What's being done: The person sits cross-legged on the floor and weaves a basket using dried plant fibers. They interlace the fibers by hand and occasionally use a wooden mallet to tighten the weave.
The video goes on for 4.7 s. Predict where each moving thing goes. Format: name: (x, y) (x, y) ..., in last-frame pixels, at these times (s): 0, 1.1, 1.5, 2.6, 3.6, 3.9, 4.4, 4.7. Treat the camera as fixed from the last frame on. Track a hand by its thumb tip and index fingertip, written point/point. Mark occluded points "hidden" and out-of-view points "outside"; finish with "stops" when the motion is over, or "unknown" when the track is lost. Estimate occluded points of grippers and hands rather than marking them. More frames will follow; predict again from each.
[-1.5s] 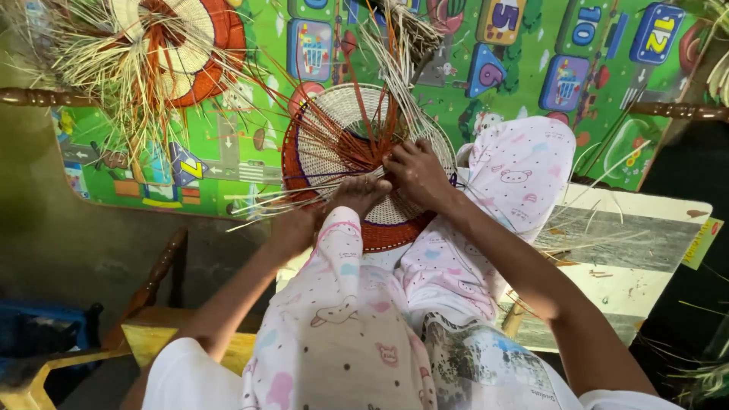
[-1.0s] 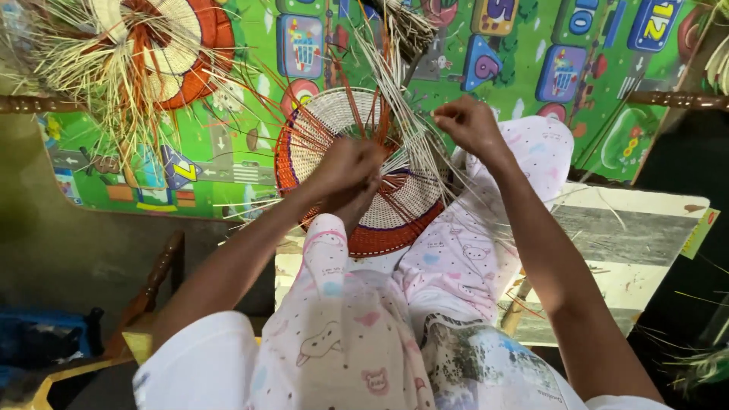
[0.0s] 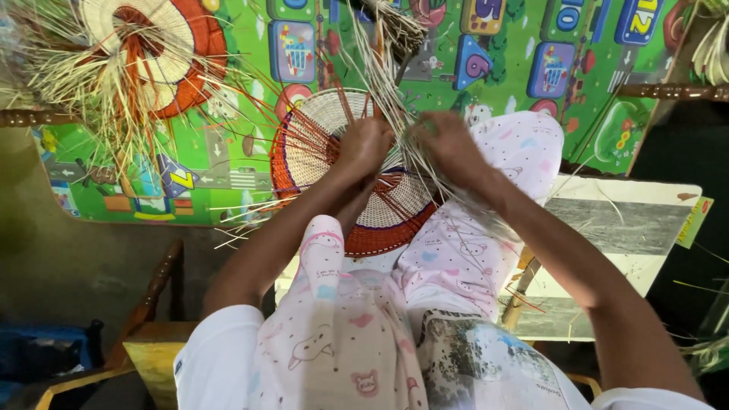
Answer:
bunch of pale weaving fibers: (401, 123) (394, 92) (388, 94) (389, 104) (394, 88) (393, 93) stops
left hand: (390, 139)/(387, 149) (395, 141)/(400, 141) (404, 149)/(395, 160) (405, 142)/(401, 148) (403, 138)/(397, 141) (406, 141)/(402, 140) (409, 144)/(396, 146) (399, 141)/(395, 142)
right hand: (421, 163)/(416, 136) (395, 125)/(404, 126) (409, 131)/(412, 127) (415, 143)/(414, 136) (408, 120)/(414, 116) (410, 131)/(419, 128) (409, 116)/(410, 116) (418, 137)/(419, 136)

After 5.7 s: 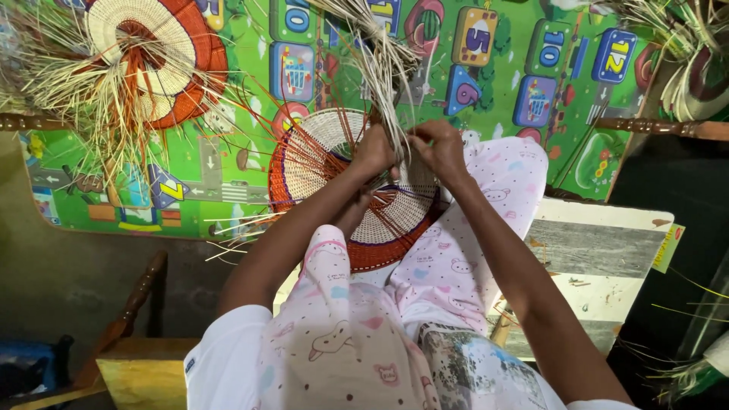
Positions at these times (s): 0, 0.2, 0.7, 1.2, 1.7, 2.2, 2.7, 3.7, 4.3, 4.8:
bunch of pale weaving fibers: (390, 116) (392, 114) (391, 112) (393, 112) (395, 115) (400, 117) (405, 110) (402, 149) (417, 171) (410, 163)
left hand: (400, 156)/(393, 159) (404, 154)/(395, 160) (399, 165)/(390, 162) (400, 167)/(396, 165) (397, 159)/(394, 164) (394, 155)/(393, 166) (378, 110)/(373, 112) (316, 45)/outside (407, 212)/(420, 149) (410, 157)/(418, 143)
right hand: (409, 141)/(411, 138) (413, 151)/(416, 152) (412, 137)/(418, 136) (414, 140)/(417, 142) (416, 159)/(416, 158) (416, 147)/(420, 141) (432, 144)/(419, 146) (493, 173)/(492, 195) (514, 368)/(493, 352) (429, 160)/(424, 143)

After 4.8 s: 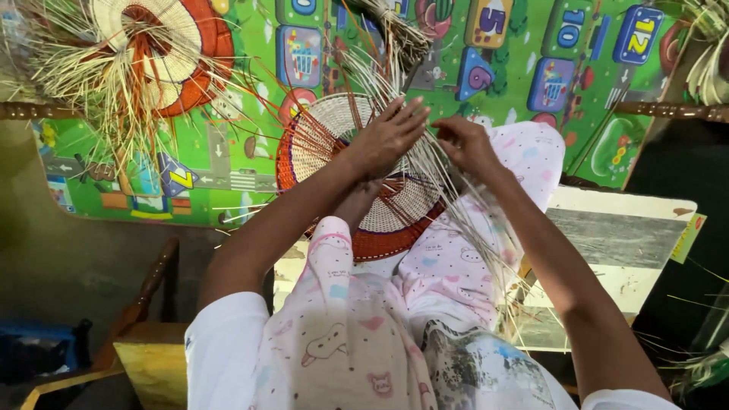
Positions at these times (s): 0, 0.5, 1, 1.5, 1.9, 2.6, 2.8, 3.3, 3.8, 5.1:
left hand: (420, 142)/(429, 127) (424, 134)/(418, 127) (408, 126)/(395, 133) (431, 115)/(427, 123) (425, 100)/(419, 111) (423, 119)/(418, 121) (423, 122)/(421, 127) (412, 128)/(419, 121) (416, 104)/(412, 121) (317, 230)/(311, 226)
right hand: (440, 146)/(434, 127) (427, 128)/(429, 127) (427, 117)/(428, 115) (438, 122)/(427, 106) (449, 126)/(456, 132) (422, 128)/(422, 125) (562, 17)/(529, 40) (420, 141)/(413, 129) (463, 110)/(451, 114) (429, 141)/(426, 142)

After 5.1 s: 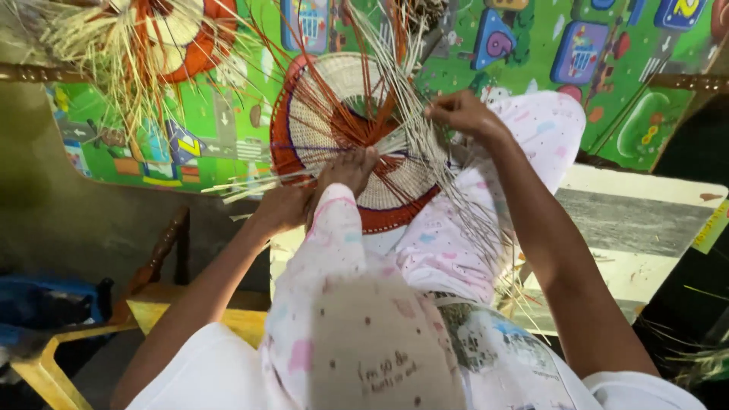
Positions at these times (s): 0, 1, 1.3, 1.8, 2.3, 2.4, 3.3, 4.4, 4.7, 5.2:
bunch of pale weaving fibers: (415, 120) (406, 82) (409, 81) (404, 66) (403, 76) (406, 71) stops
left hand: (315, 206)/(310, 202) (400, 135)/(404, 129) (403, 132)/(403, 131) (410, 134)/(405, 136) (399, 137)/(395, 132) (399, 133)/(395, 134) (397, 127)/(392, 130) (404, 129)/(398, 134) (403, 125)/(395, 132) (405, 125)/(398, 126)
right hand: (432, 115)/(429, 116) (397, 138)/(399, 124) (411, 123)/(418, 110) (404, 109)/(418, 107) (414, 120)/(419, 120) (411, 118)/(414, 111) (414, 113)/(416, 108) (420, 104)/(429, 104) (416, 113)/(421, 109) (420, 100)/(422, 99)

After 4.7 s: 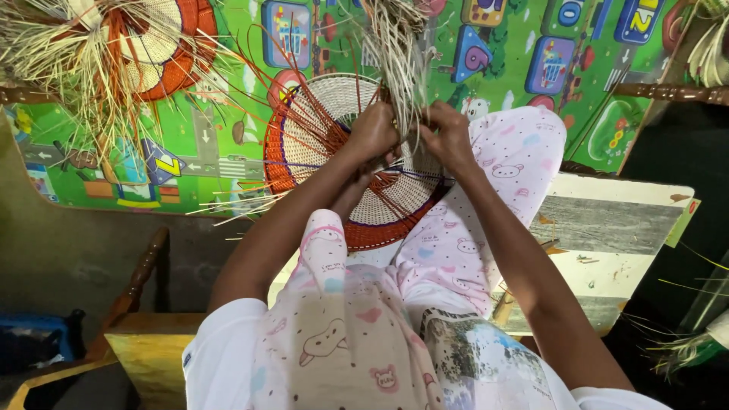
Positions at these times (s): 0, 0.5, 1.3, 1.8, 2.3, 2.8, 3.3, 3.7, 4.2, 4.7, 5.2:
bunch of pale weaving fibers: (403, 82) (402, 82) (406, 82) (406, 80) (409, 86) (410, 83) (407, 83) (410, 77) (416, 76) (410, 126) (415, 133)
left hand: (399, 139)/(392, 145) (400, 138)/(393, 139) (408, 136)/(396, 143) (398, 129)/(401, 134) (403, 135)/(402, 148) (410, 136)/(403, 144) (404, 134)/(408, 142) (404, 135)/(400, 139) (397, 82)/(398, 101) (326, 6)/(334, 25) (397, 143)/(377, 146)
right hand: (412, 127)/(417, 122) (416, 114)/(419, 113) (417, 131)/(424, 131) (416, 107)/(420, 107) (417, 129)/(426, 126) (423, 135)/(428, 133) (424, 126)/(427, 129) (423, 109)/(426, 97) (419, 113)/(420, 113) (533, 243)/(529, 242) (522, 173)/(537, 155)

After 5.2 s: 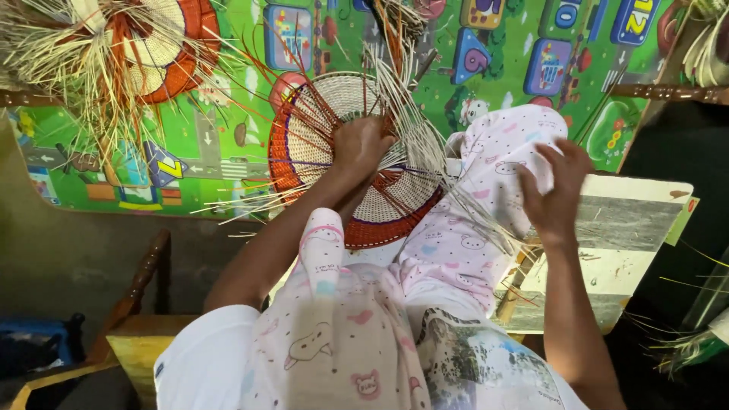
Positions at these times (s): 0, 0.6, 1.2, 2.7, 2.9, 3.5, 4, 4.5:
bunch of pale weaving fibers: (415, 131) (410, 128) (423, 142) (416, 136) (420, 137) (417, 141) (420, 146) (423, 147)
left hand: (397, 141)/(377, 144) (345, 87)/(349, 100) (413, 134)/(424, 118) unknown
right hand: (521, 168)/(536, 150) (433, 145)/(432, 136) (438, 127)/(429, 117) (448, 90)/(443, 98) (561, 20)/(545, 36) (423, 128)/(420, 129) (429, 129)/(423, 118) (433, 132)/(420, 116)

